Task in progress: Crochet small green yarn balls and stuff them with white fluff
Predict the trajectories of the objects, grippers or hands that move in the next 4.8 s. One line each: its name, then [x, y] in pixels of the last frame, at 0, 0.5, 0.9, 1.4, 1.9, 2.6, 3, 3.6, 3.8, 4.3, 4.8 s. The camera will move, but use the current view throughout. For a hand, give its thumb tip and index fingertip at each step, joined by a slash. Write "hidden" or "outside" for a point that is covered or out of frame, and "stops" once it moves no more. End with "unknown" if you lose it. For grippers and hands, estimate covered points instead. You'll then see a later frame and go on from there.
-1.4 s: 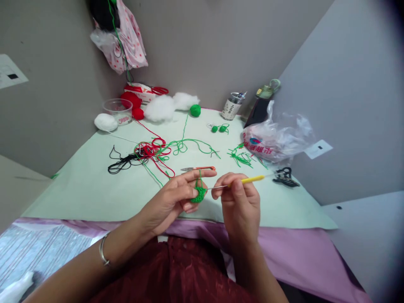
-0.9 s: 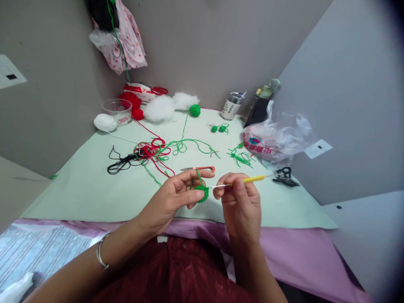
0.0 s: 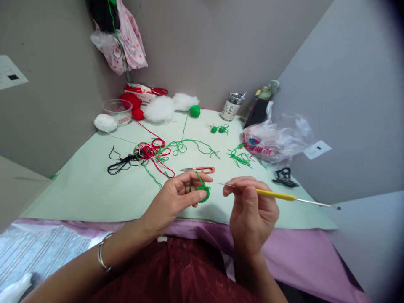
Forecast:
yellow-handled crochet hook: [271, 194] [262, 194] [264, 194] [261, 199] [250, 216] [258, 199] [246, 229] [255, 194] [251, 190] [248, 181] [250, 190]
small green crochet piece: [203, 194] [203, 195] [204, 197] [204, 196] [204, 194] [200, 193] [201, 193] [199, 185] [206, 195] [197, 195] [208, 195]
left hand: [211, 192]/[213, 181] [211, 194]/[214, 178] [212, 194]/[215, 171] [211, 194]/[213, 168] [211, 193]/[201, 158] [208, 194]/[205, 162] [206, 187]/[207, 167] [203, 182]/[205, 161] [210, 190]/[212, 166] [201, 193]/[216, 172] [210, 191]/[212, 166]
right hand: [247, 185]/[236, 186] [237, 187]/[226, 190] [238, 188]/[227, 191] [234, 191]/[223, 193] [218, 198]/[215, 192] [227, 193]/[220, 192] [214, 202]/[205, 196] [233, 187]/[226, 187] [227, 187]/[220, 189] [232, 180]/[224, 186] [224, 185]/[217, 184]

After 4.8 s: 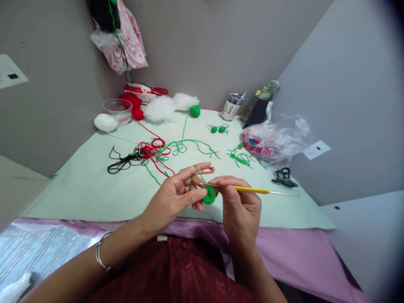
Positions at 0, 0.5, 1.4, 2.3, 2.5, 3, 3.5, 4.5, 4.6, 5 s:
yellow-handled crochet hook: [250, 189] [225, 230] [248, 180] [244, 232] [242, 225] [250, 217] [261, 200] [258, 185] [262, 189] [261, 214]
small green crochet piece: [208, 194] [205, 200] [208, 199] [199, 192] [199, 191] [204, 196] [202, 194] [204, 194] [203, 194] [200, 191]
left hand: [210, 191]/[212, 166] [213, 190]/[211, 165] [210, 199]/[218, 174] [201, 192]/[209, 183] [202, 192]/[209, 184] [211, 193]/[213, 168] [208, 193]/[210, 168] [208, 192]/[212, 169] [208, 193]/[212, 169] [204, 192]/[207, 186]
right hand: [224, 185]/[217, 184] [210, 197]/[205, 190] [233, 180]/[225, 186] [213, 204]/[204, 203] [212, 200]/[202, 198] [217, 196]/[212, 192] [232, 192]/[222, 190] [238, 184]/[226, 187] [238, 187]/[226, 189] [223, 200]/[214, 200]

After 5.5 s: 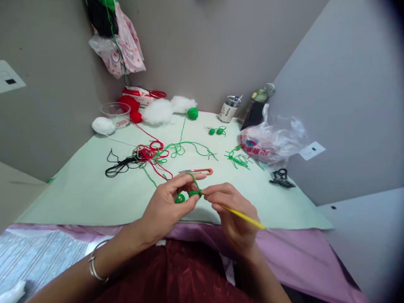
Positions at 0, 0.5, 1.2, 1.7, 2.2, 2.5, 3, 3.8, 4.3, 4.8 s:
yellow-handled crochet hook: [245, 217] [238, 225] [254, 196] [245, 223] [216, 235] [233, 229] [241, 193] [239, 193] [234, 198] [244, 131]
small green crochet piece: [195, 194] [196, 194] [200, 198] [197, 196] [195, 188] [199, 196] [201, 194] [200, 194] [201, 196] [203, 170]
left hand: [200, 194]/[208, 181] [200, 194]/[208, 172] [204, 194]/[206, 195] [201, 195]/[208, 179] [202, 188]/[202, 167] [203, 190]/[208, 171] [206, 190]/[211, 172] [208, 193]/[210, 172] [214, 187]/[193, 185] [224, 162]/[208, 164]
right hand: [212, 204]/[204, 204] [212, 201]/[204, 200] [227, 193]/[218, 196] [214, 204]/[206, 203] [202, 203]/[192, 197] [211, 202]/[202, 196] [217, 185]/[209, 185] [214, 185]/[207, 184] [214, 177]/[207, 170] [233, 119]/[223, 119]

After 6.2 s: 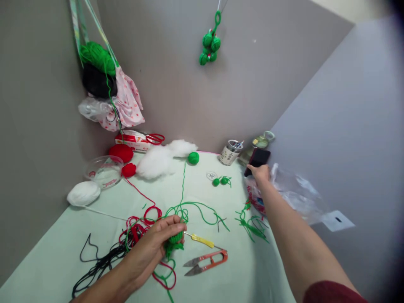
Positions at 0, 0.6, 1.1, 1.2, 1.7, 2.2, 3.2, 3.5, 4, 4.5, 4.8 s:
small green crochet piece: [176, 237] [175, 239] [180, 243] [181, 246] [195, 255] [235, 234] [228, 238] [225, 239] [213, 254] [206, 260] [205, 256]
left hand: [188, 223]/[183, 224] [187, 225]/[183, 225] [191, 231]/[186, 232] [193, 233]/[187, 232] [209, 237]/[199, 228] [200, 242]/[202, 235] [129, 200]/[119, 206] [211, 257]/[205, 229] [217, 263]/[210, 252] [211, 263]/[201, 257] [210, 261]/[201, 253]
right hand: [253, 161]/[258, 161] [247, 165]/[258, 164] [254, 159]/[260, 158] [252, 157]/[257, 156] [198, 265]/[193, 235] [238, 231]/[234, 223] unknown

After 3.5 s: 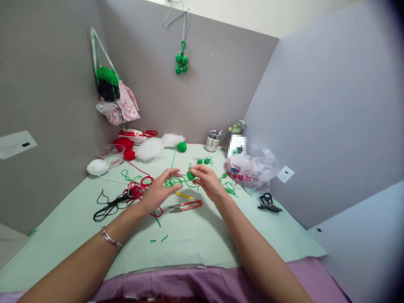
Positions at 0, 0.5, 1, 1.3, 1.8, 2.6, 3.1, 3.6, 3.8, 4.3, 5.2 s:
small green crochet piece: [191, 175] [182, 182] [178, 186] [178, 185] [174, 183] [172, 186] [176, 185] [177, 182] [178, 180] [176, 183] [177, 179]
left hand: [180, 183]/[178, 172] [182, 183]/[181, 183] [180, 185]/[176, 186] [180, 185]/[176, 185] [176, 181]/[174, 179] [177, 180]/[174, 185] [179, 182]/[173, 183] [179, 182]/[175, 184] [180, 185]/[175, 184] [178, 187]/[175, 187] [177, 183]/[172, 178]
right hand: [193, 168]/[194, 170] [183, 174]/[184, 177] [209, 159]/[212, 160] [217, 157]/[217, 159] [176, 186]/[173, 188] [174, 190]/[177, 191] [176, 181]/[178, 187] [176, 187]/[179, 183] [178, 183]/[180, 185] [176, 187]/[178, 186] [180, 182]/[181, 183]

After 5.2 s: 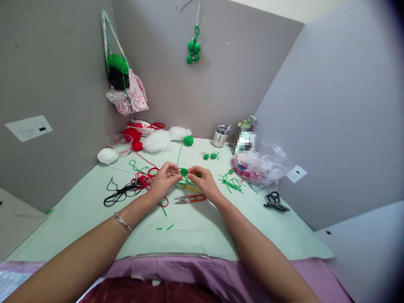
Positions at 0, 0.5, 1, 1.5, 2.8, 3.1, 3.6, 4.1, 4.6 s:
small green crochet piece: [184, 172] [184, 177] [183, 175] [184, 177] [194, 178] stops
large white fluff clump: [157, 141] [157, 141] [157, 141] [157, 141] [157, 141] [163, 141] [165, 133] [165, 130] [167, 136]
small white fluff clump: [179, 133] [179, 133] [179, 133] [179, 133] [179, 133] [179, 133] [180, 123] [180, 125] hidden
left hand: [184, 176]/[179, 170] [187, 176]/[180, 177] [182, 178]/[180, 180] [184, 181]/[187, 175] [164, 142]/[162, 136] [168, 144]/[168, 138] [166, 132]/[167, 128] [168, 125]/[167, 123] [172, 132]/[171, 124]
right hand: [187, 175]/[188, 175] [185, 175]/[185, 178] [185, 178]/[184, 178] [185, 176]/[188, 180] [189, 152]/[186, 152] [179, 136]/[179, 128] [182, 124]/[183, 122] [175, 122]/[174, 115] [174, 124]/[169, 118]

